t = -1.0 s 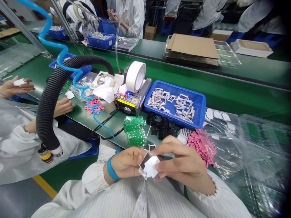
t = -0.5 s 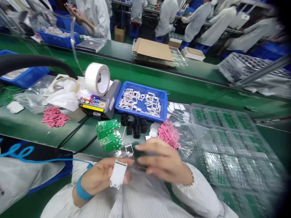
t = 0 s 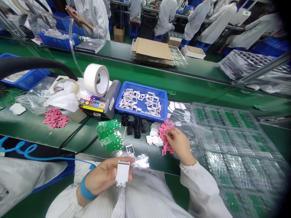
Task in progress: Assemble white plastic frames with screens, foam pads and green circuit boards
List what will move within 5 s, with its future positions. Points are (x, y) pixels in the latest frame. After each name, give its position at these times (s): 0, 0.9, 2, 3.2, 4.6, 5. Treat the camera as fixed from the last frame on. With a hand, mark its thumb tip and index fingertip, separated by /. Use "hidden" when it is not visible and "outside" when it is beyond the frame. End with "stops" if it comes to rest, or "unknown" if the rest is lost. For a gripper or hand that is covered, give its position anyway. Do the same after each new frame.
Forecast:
white plastic frame with screen: (122, 173) (117, 167) (101, 168) (30, 186) (94, 151) (94, 153)
white backing sheet: (122, 174) (117, 168) (101, 170) hidden hidden hidden
left hand: (117, 169)/(133, 159) (110, 165)/(127, 153) (97, 167)/(111, 166) (26, 189)/(31, 175) (90, 151)/(99, 142) (90, 152)/(99, 144)
right hand: (166, 133)/(166, 135) (166, 128)/(166, 129) (100, 159)/(99, 157) (101, 118)/(101, 120) (101, 146)/(102, 152) (96, 152)/(100, 159)

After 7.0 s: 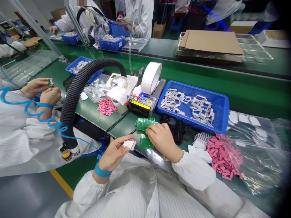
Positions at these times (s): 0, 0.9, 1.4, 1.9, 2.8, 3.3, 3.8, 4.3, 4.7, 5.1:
white plastic frame with screen: (130, 145) (150, 160) (144, 163) hidden hidden hidden hidden hidden hidden hidden
green circuit board: (147, 142) (158, 156) (152, 158) (157, 159) (247, 85) (224, 98) hidden hidden hidden hidden
left hand: (131, 148)/(132, 136) (151, 151)/(158, 151) (145, 150)/(155, 156) (152, 154)/(163, 154) (130, 134)/(133, 133) (131, 123)/(133, 121) (139, 113)/(138, 113) (109, 124)/(109, 125) stops
right hand: (147, 132)/(147, 134) (160, 144)/(159, 140) (150, 141)/(147, 141) (153, 142)/(149, 137) (233, 91)/(244, 95) unknown

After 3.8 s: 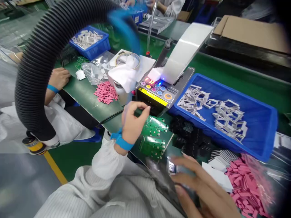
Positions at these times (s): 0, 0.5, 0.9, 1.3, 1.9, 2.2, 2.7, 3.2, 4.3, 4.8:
left hand: (147, 108)/(146, 109) (104, 115)/(104, 117) (100, 116)/(100, 116) (103, 117)/(103, 117) (134, 112)/(134, 114) (154, 105)/(150, 109) (124, 115)/(127, 115) (131, 118)/(128, 122) (162, 109)/(160, 113) (161, 111)/(162, 110)
right hand: (179, 184)/(173, 180) (149, 133)/(149, 124) (143, 129)/(144, 120) (147, 126)/(148, 120) (148, 138)/(147, 130) (163, 156)/(162, 144) (174, 148)/(173, 141) (168, 122)/(165, 120) (190, 142)/(185, 143) (190, 145)/(187, 146)

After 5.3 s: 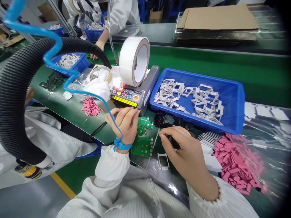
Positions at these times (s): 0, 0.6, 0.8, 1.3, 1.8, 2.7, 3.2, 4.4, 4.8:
left hand: (136, 111)/(137, 110) (135, 111)/(136, 110) (136, 112)/(137, 110) (138, 115)/(138, 117) (136, 111)/(136, 110) (133, 125)/(134, 129) (138, 123)/(138, 125) (135, 122)/(136, 126) (114, 122)/(115, 125)
right hand: (162, 135)/(160, 137) (161, 135)/(158, 137) (160, 135)/(157, 137) (161, 135)/(158, 137) (159, 135)/(156, 137) (159, 135)/(156, 137) (157, 135)/(155, 137) (146, 140)/(142, 138) (144, 142)/(141, 141)

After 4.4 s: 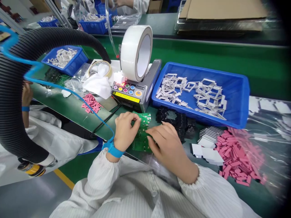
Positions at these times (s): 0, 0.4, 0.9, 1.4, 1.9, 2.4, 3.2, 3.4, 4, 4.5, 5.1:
left hand: (137, 119)/(138, 122) (116, 119)/(116, 122) (118, 121)/(122, 116) (111, 118)/(117, 112) (102, 118)/(107, 116) (119, 109)/(120, 105) (129, 103)/(130, 104) (124, 113)/(126, 117) (116, 121)/(118, 112) (124, 107)/(124, 101) (128, 103)/(127, 102)
right hand: (149, 136)/(144, 134) (147, 138)/(143, 137) (146, 128)/(142, 124) (138, 106)/(137, 95) (139, 105)/(138, 94) (139, 110)/(138, 93) (150, 124)/(151, 114) (154, 125)/(155, 114) (147, 130)/(147, 124) (144, 135)/(145, 131) (146, 136)/(145, 132)

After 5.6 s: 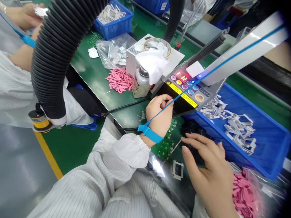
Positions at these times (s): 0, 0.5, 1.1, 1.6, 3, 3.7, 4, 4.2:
left hand: (171, 100)/(173, 103) (156, 110)/(156, 114) (140, 112)/(147, 108) (168, 100)/(171, 96) (169, 101)/(172, 103) (163, 105)/(162, 104) (175, 103)/(175, 106) (174, 102)/(174, 106)
right hand: (184, 147)/(180, 141) (188, 149)/(184, 143) (181, 150)/(178, 144) (181, 151)/(178, 145) (186, 157)/(182, 151) (182, 153)/(178, 148) (180, 155)/(176, 149) (179, 156)/(175, 150)

